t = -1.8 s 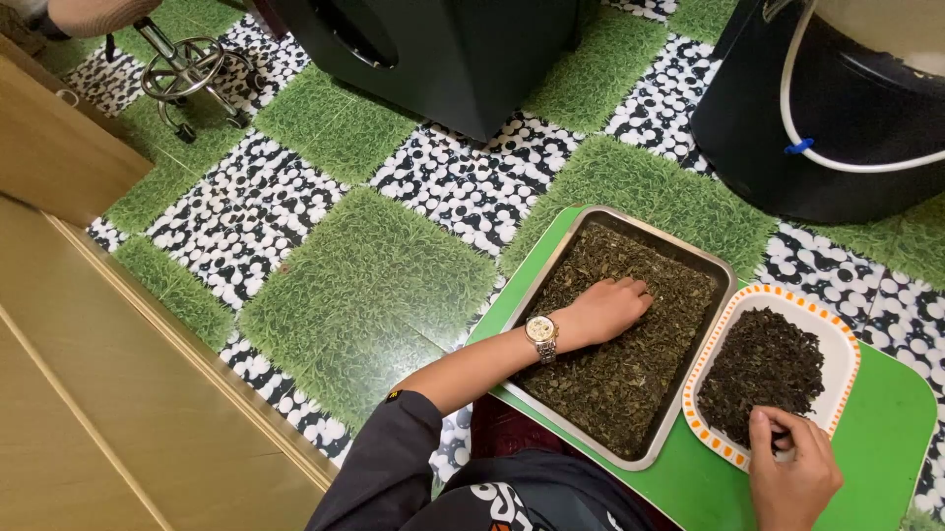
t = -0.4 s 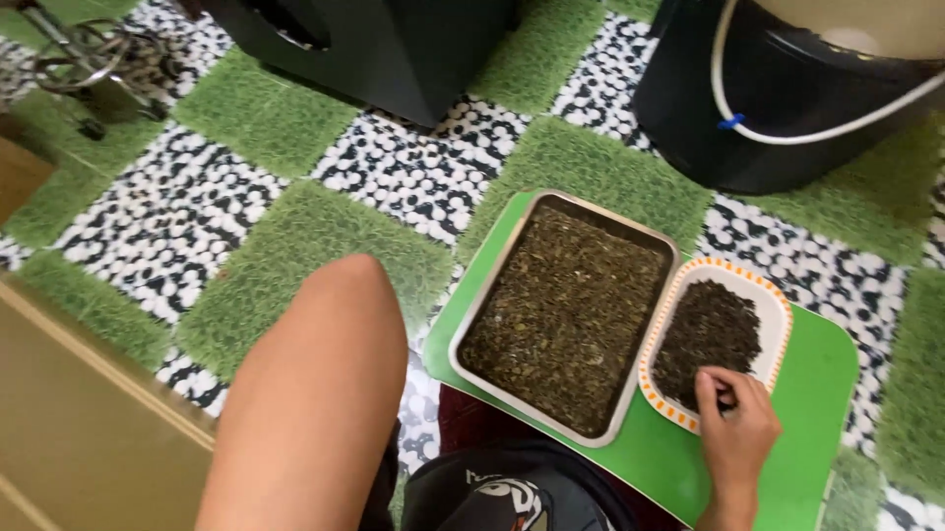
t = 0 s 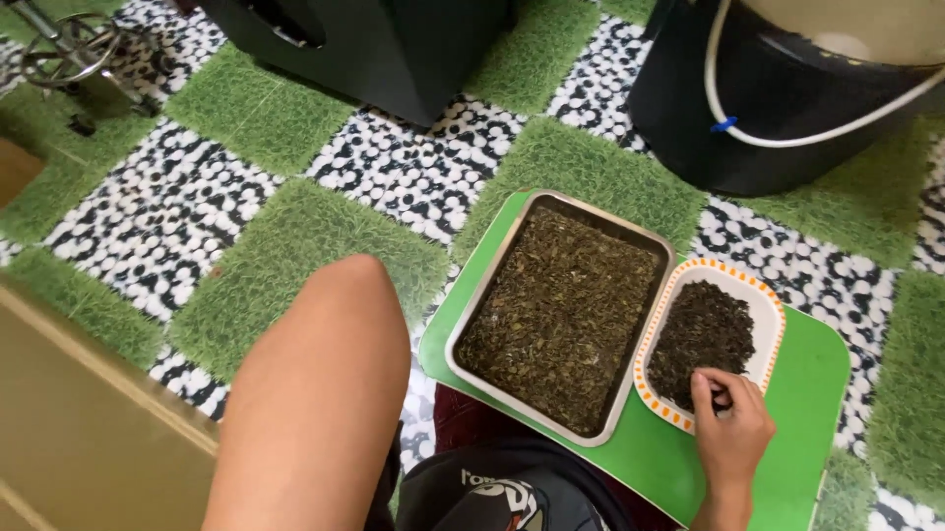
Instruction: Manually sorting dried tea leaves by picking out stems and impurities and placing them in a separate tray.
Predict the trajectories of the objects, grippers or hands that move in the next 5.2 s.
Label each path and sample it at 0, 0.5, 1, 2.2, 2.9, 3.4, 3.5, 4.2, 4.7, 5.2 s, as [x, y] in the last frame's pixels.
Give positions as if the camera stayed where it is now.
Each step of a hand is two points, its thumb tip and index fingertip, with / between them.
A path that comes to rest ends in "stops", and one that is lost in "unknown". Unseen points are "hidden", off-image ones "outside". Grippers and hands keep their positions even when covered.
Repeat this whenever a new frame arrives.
right hand: [700, 377]/[699, 374] [694, 378]/[693, 375] [691, 380]/[694, 376] [557, 355]/[559, 335] [560, 355]/[564, 338] [564, 355]/[566, 342] [567, 355]/[568, 343] [581, 349]/[582, 346] [593, 347]/[592, 347] [607, 353]/[607, 351]

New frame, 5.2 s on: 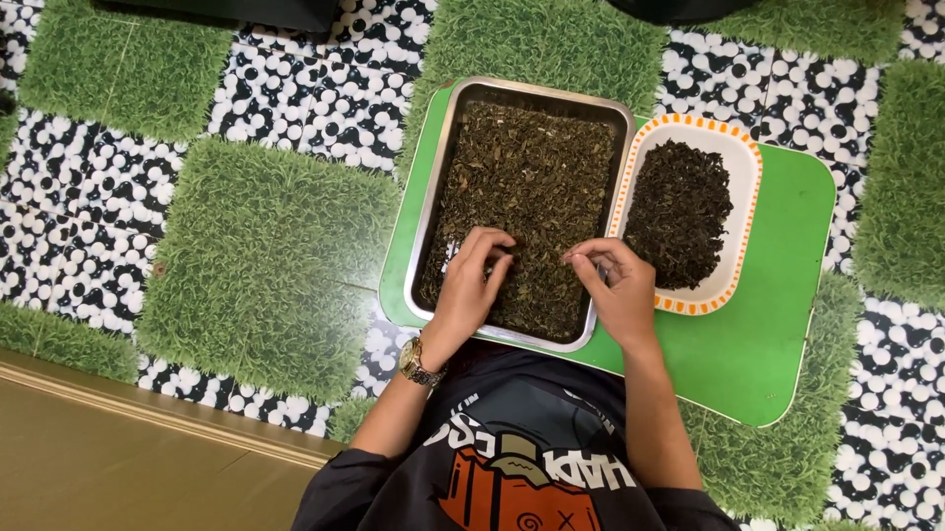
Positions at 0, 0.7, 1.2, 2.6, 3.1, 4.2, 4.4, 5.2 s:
thin brown tea stem: hidden hidden hidden hidden hidden [603, 247] [664, 266] hidden
left hand: [508, 258]/[515, 244] [560, 279]/[561, 272] [530, 263]/[545, 254] [569, 206]/[583, 193] [569, 196]/[573, 190] [575, 234]/[581, 221] [565, 224]/[569, 207] [577, 249]/[567, 231]
right hand: [574, 255]/[574, 253] [575, 275]/[575, 269] [671, 282]/[676, 277] [690, 279]/[689, 278] [688, 281]/[686, 280] [623, 252]/[624, 248] [674, 260]/[678, 257] [590, 255]/[594, 242]

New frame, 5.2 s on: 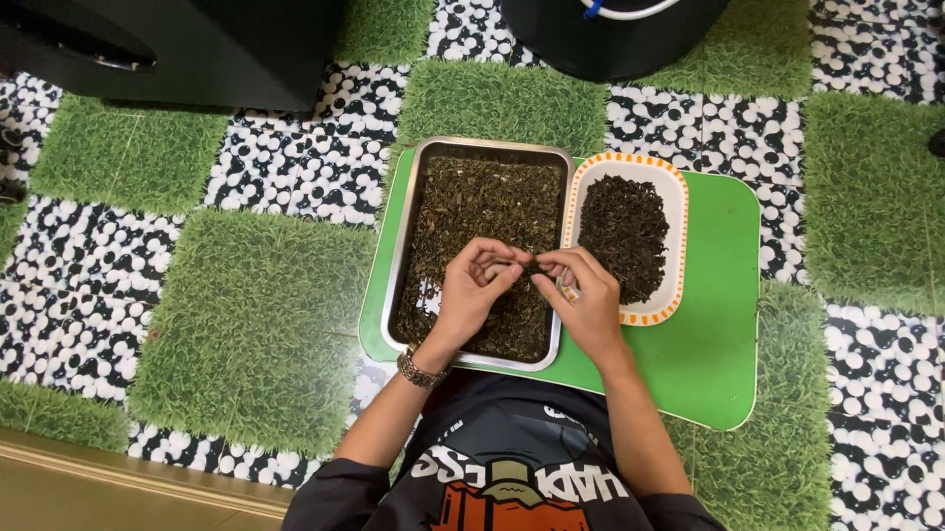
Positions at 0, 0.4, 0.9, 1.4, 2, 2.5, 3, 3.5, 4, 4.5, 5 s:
small pinch of dark tea leaves: [532, 267] [519, 276] [500, 303] hidden hidden hidden hidden hidden hidden hidden hidden
left hand: [524, 267]/[514, 253] [517, 281]/[507, 267] [497, 314]/[501, 308] [492, 309]/[494, 306] [481, 181]/[473, 177] [480, 183]/[474, 170] [469, 180]/[471, 174] [467, 194]/[473, 186] [468, 195]/[476, 180] [466, 201]/[474, 183] [476, 183]/[479, 176]
right hand: [536, 273]/[538, 261] [526, 280]/[526, 276] [504, 308]/[502, 306] [514, 305]/[506, 298] [521, 306]/[516, 296] [525, 304]/[520, 297] [532, 299]/[530, 291] stops

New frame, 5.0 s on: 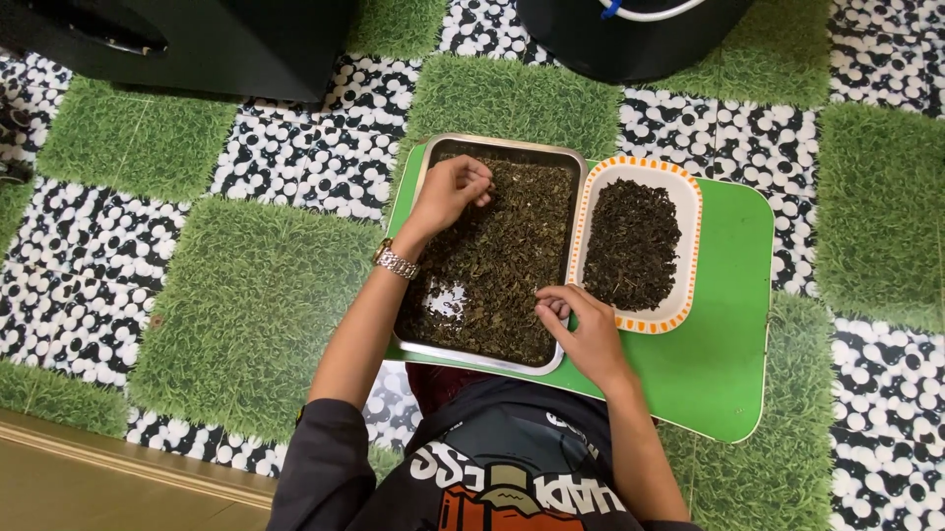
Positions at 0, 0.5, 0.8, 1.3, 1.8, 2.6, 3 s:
pinch of tea stems and leaf bits: [489, 184] [496, 185] [534, 225] [630, 259] [636, 268] hidden hidden
left hand: [487, 184]/[489, 176] [480, 184]/[493, 172] [524, 226]/[534, 208] [620, 265]/[629, 248] [629, 270]/[634, 257] [632, 274]/[643, 258] [612, 275]/[621, 265]
right hand: [541, 308]/[538, 298] [544, 307]/[542, 298] [564, 285]/[571, 267] [631, 268]/[635, 256] [636, 275]/[638, 266] [635, 267]/[637, 271] [658, 270]/[662, 268]

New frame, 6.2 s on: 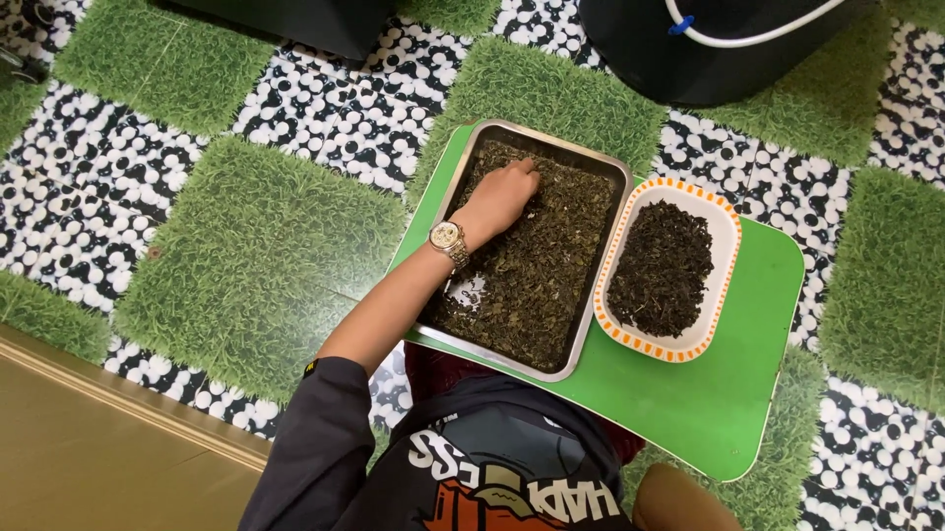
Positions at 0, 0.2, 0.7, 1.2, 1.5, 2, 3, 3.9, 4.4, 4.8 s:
left hand: [530, 195]/[531, 184] [536, 211]/[531, 192] [534, 204]/[530, 198] [528, 193]/[533, 194] [513, 197]/[518, 197] [526, 200]/[526, 199] [528, 207]/[529, 202] [534, 246]/[526, 238] [526, 298]/[517, 296] [537, 317]/[534, 311]

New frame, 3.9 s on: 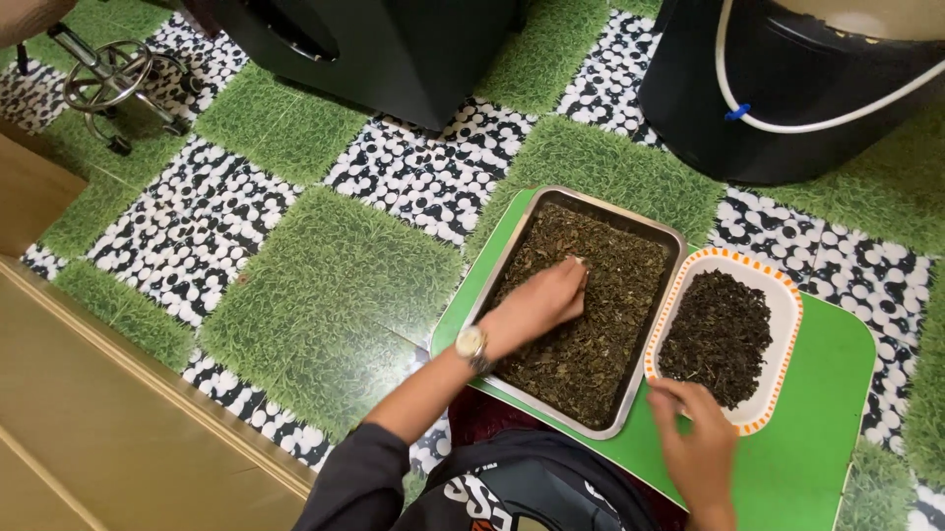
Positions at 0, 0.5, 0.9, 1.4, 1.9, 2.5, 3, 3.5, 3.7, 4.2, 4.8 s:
short dried tea stem: hidden hidden hidden hidden hidden hidden hidden hidden [589, 269] [602, 274] [619, 292]
left hand: [584, 300]/[577, 292] [575, 347]/[566, 345] [585, 366]/[582, 360] [604, 377]/[577, 223] [663, 251]/[680, 82] [556, 283]/[557, 258] [556, 273]/[554, 267] [571, 277]/[581, 267] [565, 275]/[579, 265] [594, 278]/[596, 267] [613, 291]/[611, 292]
right hand: [651, 397]/[650, 386] [576, 355]/[572, 340] [583, 367]/[580, 357] [643, 244]/[698, 170] [516, 140]/[551, 55] [595, 279]/[596, 262] [601, 268]/[597, 261] [597, 291]/[596, 277] [596, 291]/[599, 284] [611, 283]/[609, 275] [622, 295]/[626, 293]

